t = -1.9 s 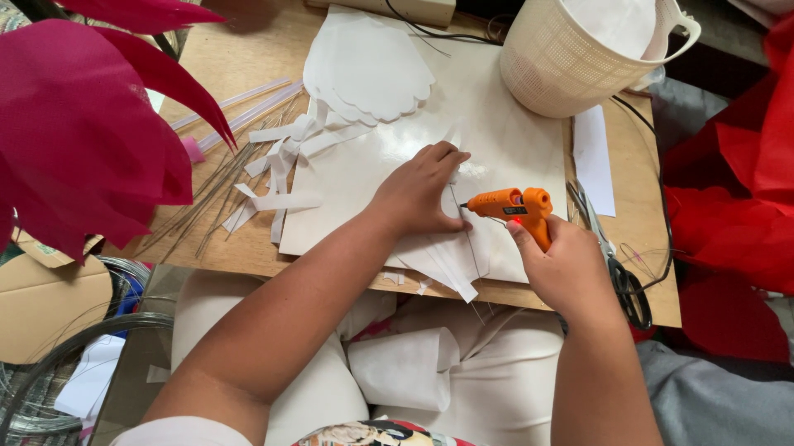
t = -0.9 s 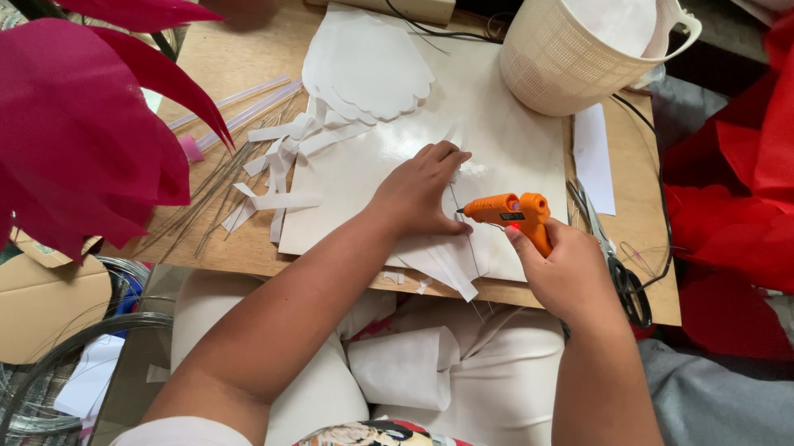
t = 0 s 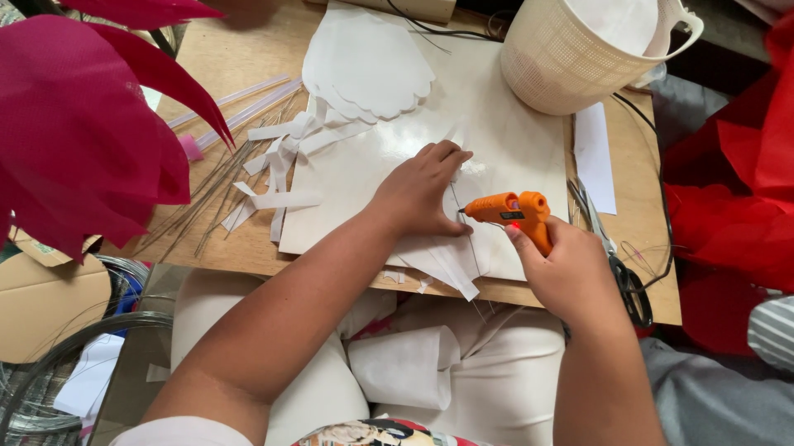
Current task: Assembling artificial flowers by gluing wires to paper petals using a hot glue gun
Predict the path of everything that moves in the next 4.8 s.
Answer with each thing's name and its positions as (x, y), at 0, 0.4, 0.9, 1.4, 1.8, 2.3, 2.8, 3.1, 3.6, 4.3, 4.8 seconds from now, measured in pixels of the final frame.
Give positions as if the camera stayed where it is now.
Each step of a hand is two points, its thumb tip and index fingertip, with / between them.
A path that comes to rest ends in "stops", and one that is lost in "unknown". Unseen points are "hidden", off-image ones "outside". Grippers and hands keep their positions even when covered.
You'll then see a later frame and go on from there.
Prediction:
orange hot glue gun: (515, 211) (524, 214) (521, 214) (536, 207) (665, 191) (636, 200) stops
narrow white paper strip: (457, 133) (457, 133) (457, 133) (457, 133) (457, 133) (457, 133) (456, 135) (478, 131) (475, 206) (473, 233) (475, 234)
left hand: (469, 233)/(465, 158) (471, 235)/(465, 159) (471, 235)/(465, 159) (470, 236)/(465, 159) (468, 236)/(470, 155) (469, 235)/(471, 153) (462, 237)/(466, 158) (464, 236)/(460, 174) (466, 236)/(457, 178) (467, 238)/(458, 187) (470, 239)/(458, 191)
right hand: (511, 231)/(533, 260) (519, 235)/(543, 265) (518, 233)/(541, 265) (530, 232)/(555, 254) (688, 206)/(677, 240) (677, 199)/(692, 207) (453, 137)/(454, 144) (473, 148)/(478, 137) (492, 216)/(490, 207) (481, 239)/(470, 232) (482, 238)/(472, 233)

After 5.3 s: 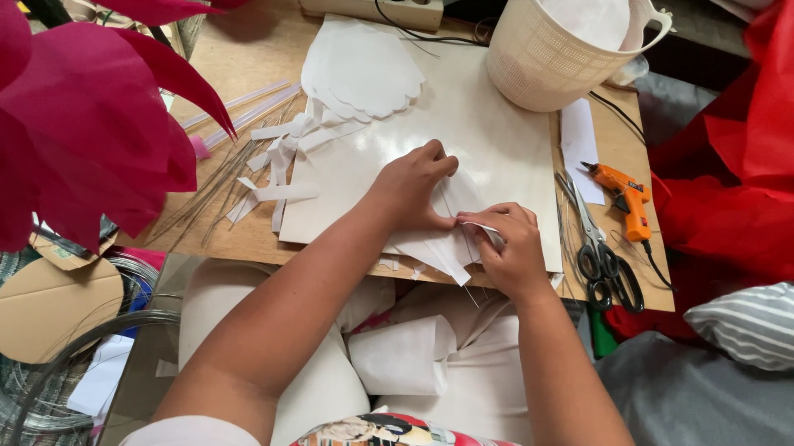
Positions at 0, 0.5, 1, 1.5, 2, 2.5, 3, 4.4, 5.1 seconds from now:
left hand: (458, 227)/(449, 179) (460, 231)/(445, 183) (464, 195)/(443, 187) (452, 191)/(445, 185) (450, 205)/(445, 186) (449, 205)/(443, 184) (454, 207)/(441, 188) (458, 218)/(440, 190) (460, 217)/(441, 190)
right hand: (472, 227)/(460, 219) (469, 226)/(460, 221) (474, 237)/(459, 230) (477, 241)/(459, 232) (471, 244)/(459, 234) (465, 245)/(460, 235) (467, 251)/(458, 238) (466, 256)/(458, 244) (489, 277)/(463, 258)

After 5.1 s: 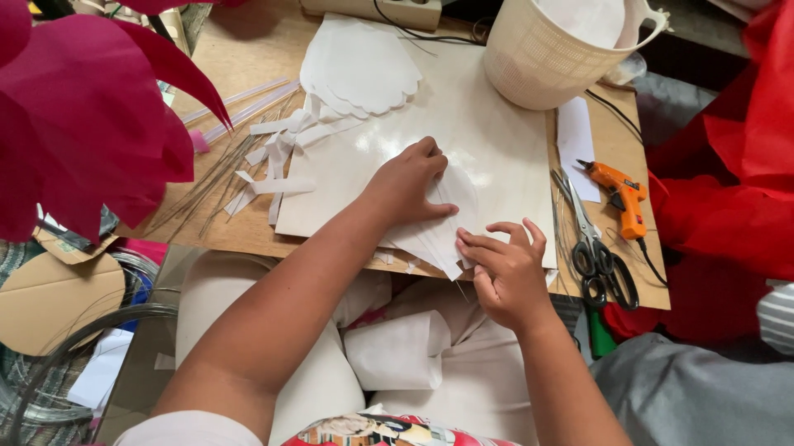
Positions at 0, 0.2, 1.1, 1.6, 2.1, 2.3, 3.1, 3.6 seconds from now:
left hand: (454, 211)/(435, 185) (453, 200)/(435, 184) (445, 185)/(436, 177) (453, 204)/(438, 178) (458, 217)/(442, 179) (457, 208)/(443, 176) (451, 217)/(463, 207) (435, 218)/(451, 223)
right hand: (481, 271)/(456, 252) (482, 272)/(456, 252) (479, 269)/(457, 253) (478, 272)/(458, 252) (487, 263)/(464, 241) (503, 262)/(488, 236) (486, 281)/(493, 230) (461, 303)/(463, 271)

